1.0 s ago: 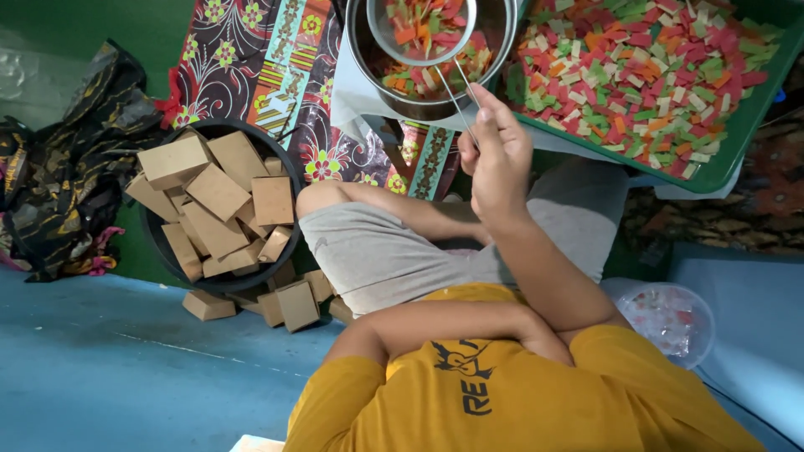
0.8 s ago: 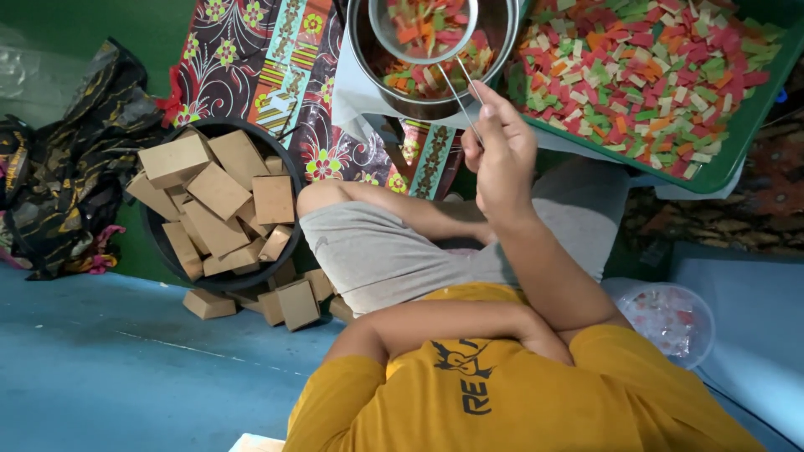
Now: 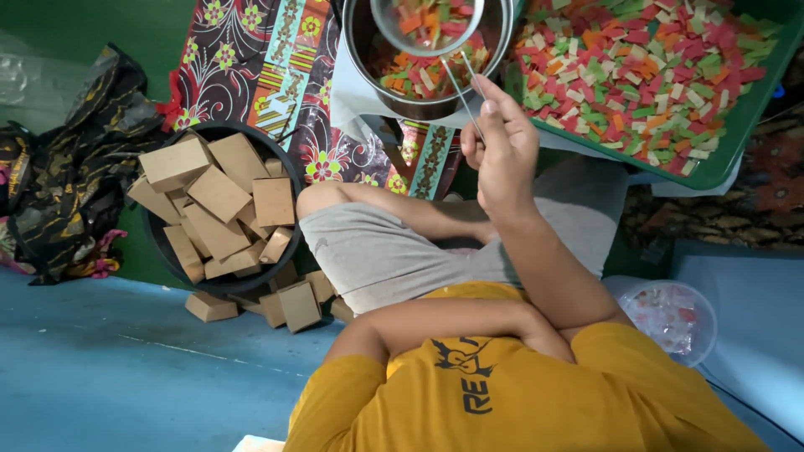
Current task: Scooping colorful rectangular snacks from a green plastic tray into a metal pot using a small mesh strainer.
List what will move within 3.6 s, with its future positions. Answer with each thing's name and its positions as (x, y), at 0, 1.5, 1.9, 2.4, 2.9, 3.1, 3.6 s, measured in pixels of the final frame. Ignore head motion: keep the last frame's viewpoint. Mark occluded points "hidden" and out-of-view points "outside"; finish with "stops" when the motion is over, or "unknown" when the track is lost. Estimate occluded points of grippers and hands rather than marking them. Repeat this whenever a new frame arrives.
small metal mesh strainer: (430, 20) (430, 24) (417, 28) (416, 31) (406, 32) (413, 31) (420, 35)

